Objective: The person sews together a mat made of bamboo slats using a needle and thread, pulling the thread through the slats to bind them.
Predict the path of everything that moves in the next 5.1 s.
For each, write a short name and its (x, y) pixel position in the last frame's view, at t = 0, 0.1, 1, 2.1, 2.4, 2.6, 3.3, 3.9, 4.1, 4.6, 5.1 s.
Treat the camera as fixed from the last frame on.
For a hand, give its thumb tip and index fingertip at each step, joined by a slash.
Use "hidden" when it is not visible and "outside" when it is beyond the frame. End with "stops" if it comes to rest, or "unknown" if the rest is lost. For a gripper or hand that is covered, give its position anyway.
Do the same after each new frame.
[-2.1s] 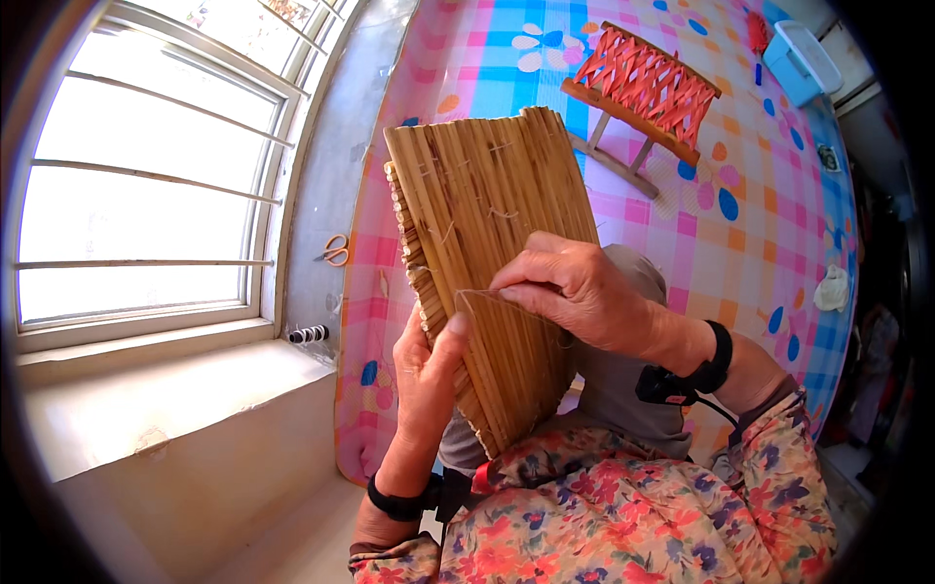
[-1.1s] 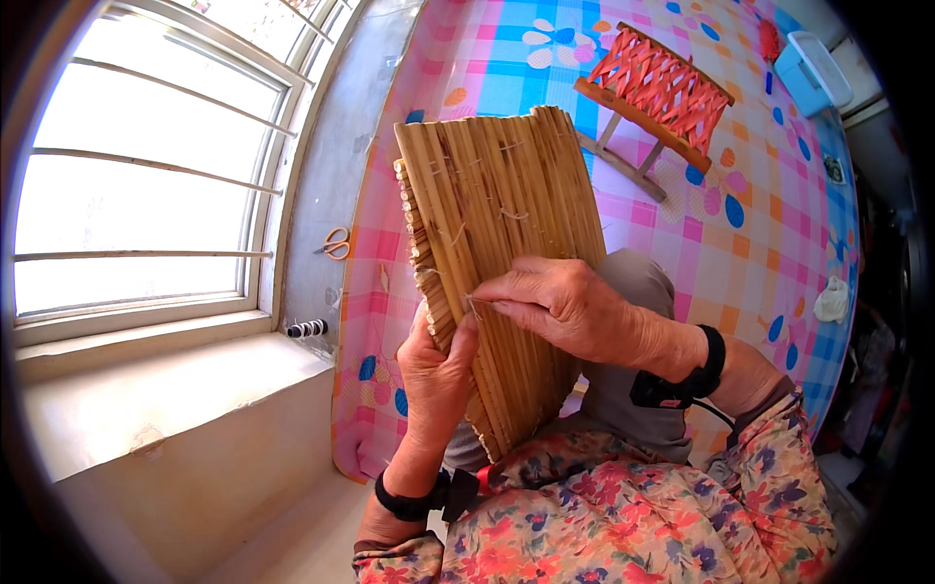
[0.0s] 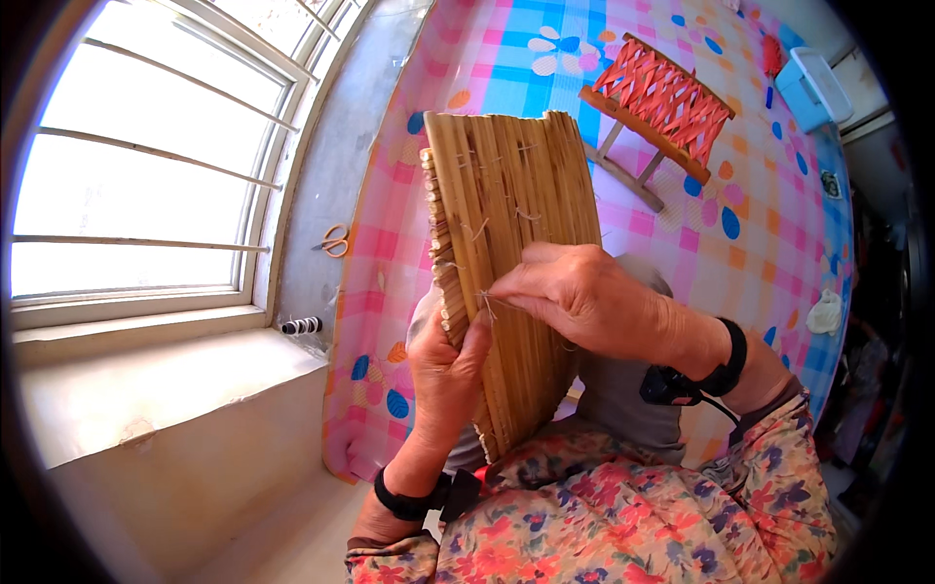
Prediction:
bamboo slat mat: (511, 245) (525, 247) (570, 265) (587, 255) (586, 254) (585, 254) (588, 250) (587, 237) (588, 230) (596, 230) (595, 237)
needle with white thread: (486, 295) (501, 298) hidden hidden hidden hidden hidden (630, 313) (621, 314) (624, 311) (567, 275)
left hand: (484, 318)/(479, 293) (501, 319)/(496, 291) (617, 401)/(597, 307) (602, 377)/(598, 299) (600, 387)/(594, 302) (601, 386)/(600, 301) (599, 388)/(602, 302) (597, 355)/(584, 289) (593, 348)/(583, 291) (597, 343)/(591, 290) (595, 336)/(592, 284)
right hand: (518, 297)/(506, 291) (536, 306)/(520, 298) (680, 359)/(668, 341) (676, 356)/(650, 330) (673, 355)/(646, 327) (671, 353)/(647, 328) (656, 346)/(644, 327) (639, 330)/(630, 318) (634, 323)/(625, 290) (634, 325)/(623, 270) (623, 305)/(608, 304)

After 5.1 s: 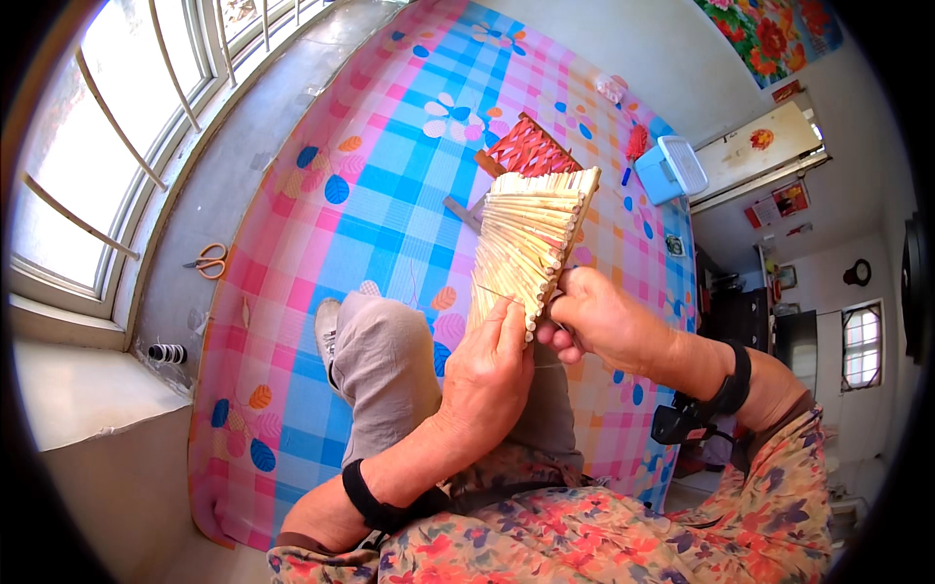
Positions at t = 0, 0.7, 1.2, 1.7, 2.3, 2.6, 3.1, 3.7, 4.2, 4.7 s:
bamboo slat mat: (520, 260) (536, 281) (551, 398) (514, 424) (505, 412) (468, 396) (457, 375) (447, 385) (448, 370) (454, 367)
needle with white thread: (494, 291) (513, 248) (578, 366) (526, 404) (592, 319) (630, 263) (569, 325) (492, 377) (554, 259) (515, 268)
left hand: (516, 343)/(518, 296) (528, 321)/(527, 275) (514, 409)/(547, 394) (489, 434)/(517, 417) (477, 465)/(498, 449) (447, 423)/(466, 407) (469, 390)/(489, 369) (442, 390)/(462, 352) (454, 383)/(480, 344) (461, 397)/(479, 377)
right hand: (546, 311)/(527, 315) (652, 249)/(638, 250) (627, 335)/(613, 339) (537, 406)/(525, 412) (623, 298)/(608, 311) (685, 200)/(671, 200) (585, 288)/(569, 286) (500, 377)/(494, 376) (572, 244)/(573, 239) (550, 223)/(541, 227)

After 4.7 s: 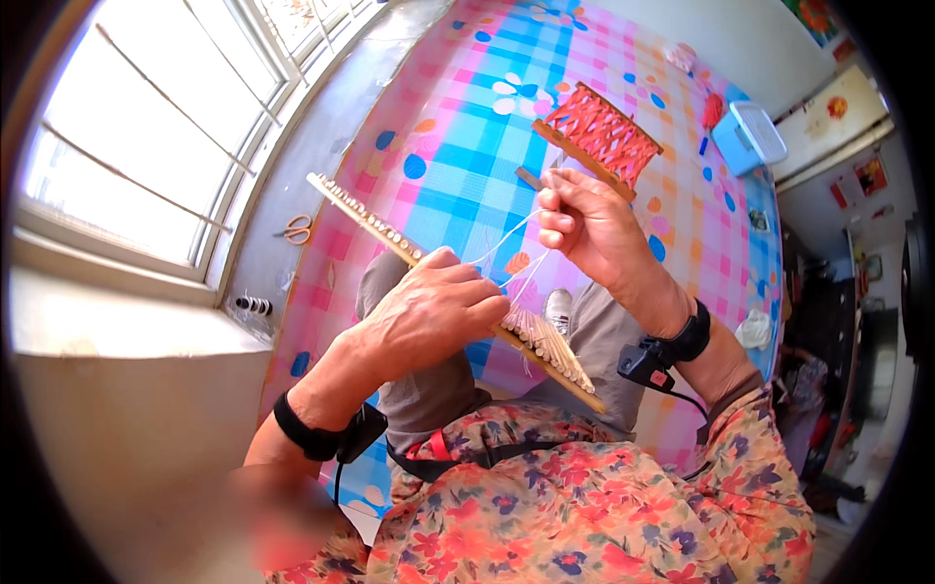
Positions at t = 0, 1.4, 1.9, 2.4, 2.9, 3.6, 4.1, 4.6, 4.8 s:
bamboo slat mat: (475, 304) (460, 299) (454, 298) (466, 276) (472, 296) (452, 295) (450, 294) (443, 295) (439, 296)
needle with white thread: (532, 216) (482, 364) (481, 366) (519, 320) (530, 305) (472, 354) (473, 365) (468, 370) (465, 369)
left hand: (482, 333)/(495, 313) (444, 368)/(450, 345) (430, 361)/(447, 346) (432, 338)/(459, 316) (424, 333)/(451, 290) (418, 346)/(438, 329) (414, 346)/(437, 330) stops
right hand: (562, 174)/(553, 178) (517, 372)/(499, 362) (523, 364)/(502, 363) (541, 327)/(527, 321) (558, 324)/(541, 314) (504, 356)/(488, 350) (507, 361)/(487, 362) (507, 361)/(482, 365) (500, 362)/(480, 365)

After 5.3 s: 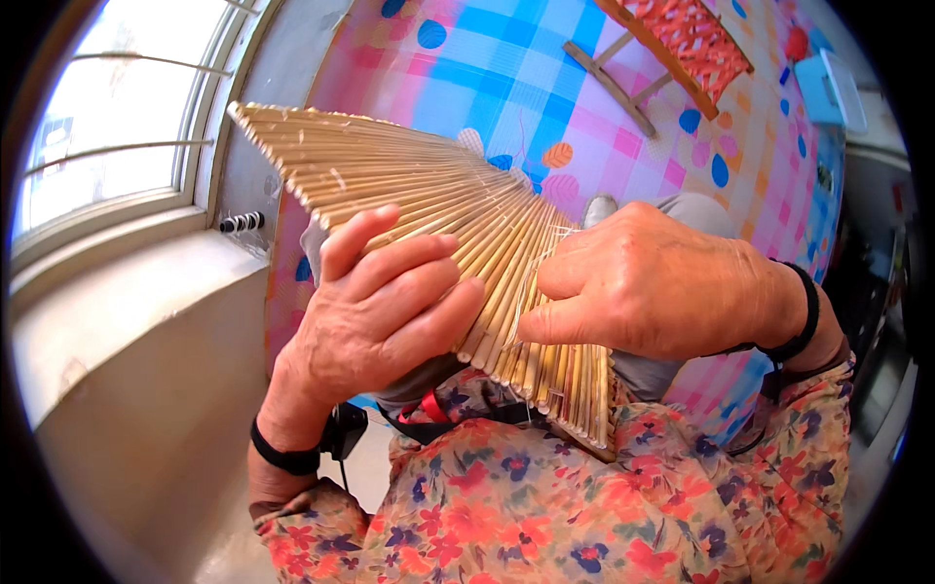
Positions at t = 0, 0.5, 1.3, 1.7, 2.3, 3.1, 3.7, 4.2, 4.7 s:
bamboo slat mat: (460, 226) (485, 276) (484, 268) (482, 275) (483, 276) (560, 163) (498, 201) (658, 210) (625, 202)
needle with white thread: (519, 342) (573, 269) (596, 248) (598, 257) hidden hidden (598, 199) (612, 244) (621, 279)
left hand: (448, 311)/(472, 291) (504, 280)/(533, 249) (528, 280)/(535, 257) (529, 291)/(534, 275) (536, 287)/(539, 275) (592, 210)/(566, 124) (650, 338)/(552, 245) (618, 372)/(651, 286) (556, 345)/(559, 297)
right hand: (579, 324)/(566, 320) (602, 267)/(578, 269) (639, 243)/(605, 254) (636, 256)/(606, 267) (628, 267)/(601, 279) (673, 176)/(656, 172) (595, 215)/(576, 202) (693, 261)/(673, 249) (631, 259)/(622, 252)

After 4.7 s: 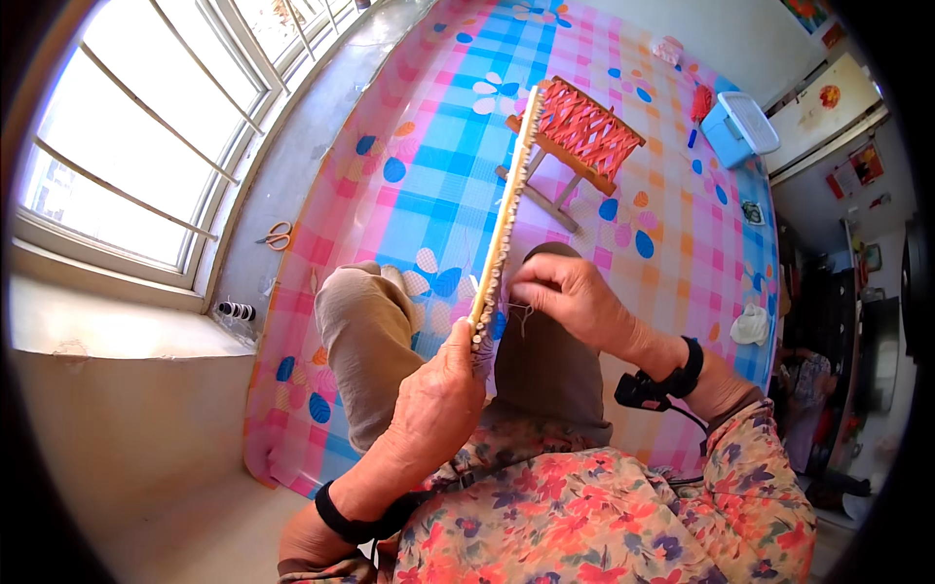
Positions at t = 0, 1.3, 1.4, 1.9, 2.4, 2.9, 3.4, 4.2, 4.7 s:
bamboo slat mat: (501, 241) (501, 253) (492, 252) (490, 242) (459, 262) (472, 254) (468, 255) (442, 265) (450, 263)
needle with white thread: (517, 307) (491, 329) (486, 331) (474, 330) (551, 324) (501, 306) (489, 314) (464, 309) (449, 340)
left hand: (471, 373)/(464, 327) (482, 349)/(451, 346) (488, 349)/(448, 342) (477, 334)/(443, 338) (424, 316)/(405, 326) (431, 335)/(417, 322) (430, 335)/(415, 336) (397, 334)/(393, 332) (410, 337)/(407, 335)
right hand: (519, 285)/(514, 286) (514, 337)/(514, 337) (504, 336)/(505, 334) (491, 333)/(485, 333) (577, 331)/(572, 338) (532, 321)/(522, 320) (517, 330)/(509, 326) (496, 331)/(490, 326) (467, 346)/(473, 343)

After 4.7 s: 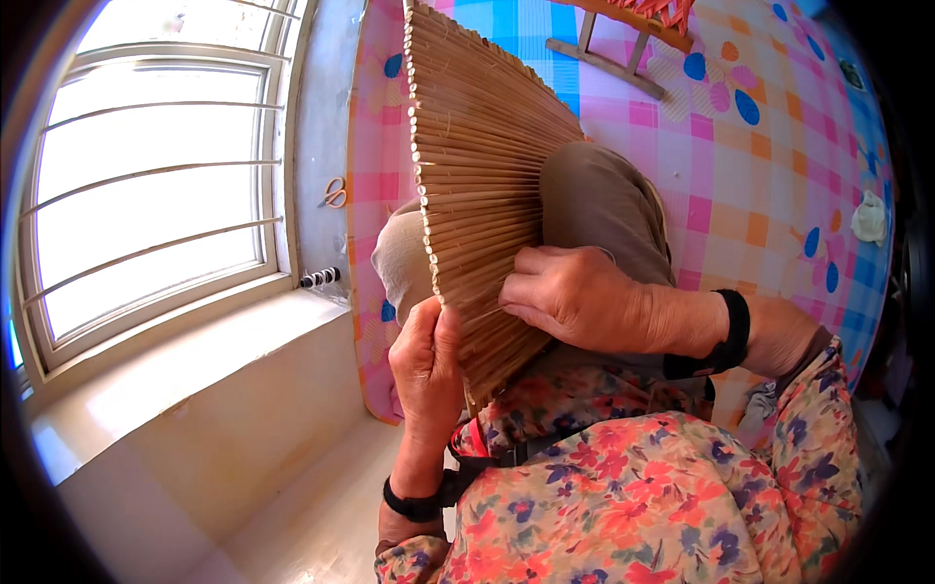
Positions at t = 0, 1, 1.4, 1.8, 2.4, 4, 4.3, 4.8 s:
bamboo slat mat: (482, 204) (488, 198) (485, 201) (480, 202) (478, 207) (504, 176) (503, 191) (495, 198)
needle with white thread: (494, 304) (490, 265) (474, 301) (463, 303) (464, 300) (521, 295) (539, 275) hidden
left hand: (449, 308)/(451, 301) (451, 299)/(454, 290) (451, 301)/(453, 289) (444, 308)/(447, 292) (440, 311)/(444, 294) (513, 324)/(485, 297) (540, 341)/(496, 282) (534, 340)/(502, 284)
right hand: (515, 308)/(526, 299) (528, 236)/(528, 230) (512, 304)/(499, 295) (512, 309)/(477, 297) (508, 303)/(474, 294) (567, 303)/(542, 294) (558, 275)/(551, 267) (560, 278)/(538, 270)

